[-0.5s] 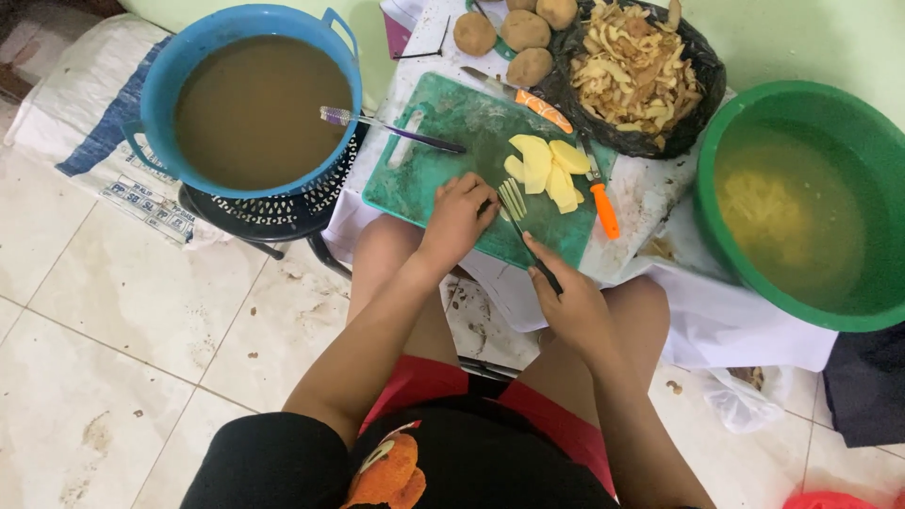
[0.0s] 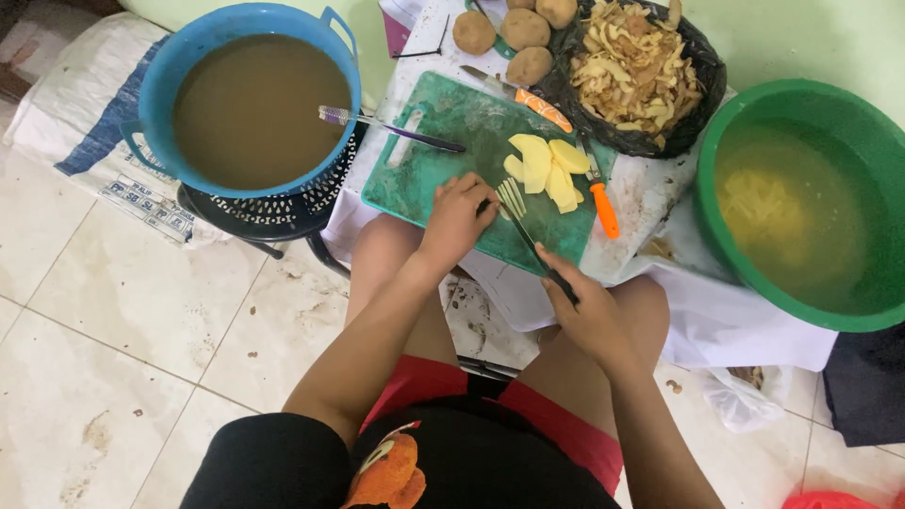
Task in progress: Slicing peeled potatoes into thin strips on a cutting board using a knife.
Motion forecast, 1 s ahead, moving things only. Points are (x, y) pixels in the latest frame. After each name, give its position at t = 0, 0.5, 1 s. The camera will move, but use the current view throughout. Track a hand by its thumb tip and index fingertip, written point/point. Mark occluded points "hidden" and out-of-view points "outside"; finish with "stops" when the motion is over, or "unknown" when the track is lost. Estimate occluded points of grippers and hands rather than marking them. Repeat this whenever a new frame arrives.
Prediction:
black-handled knife: (543, 260) (535, 246) (530, 245)
right hand: (547, 276)/(537, 246) (537, 258)/(528, 226) (530, 258)/(521, 226)

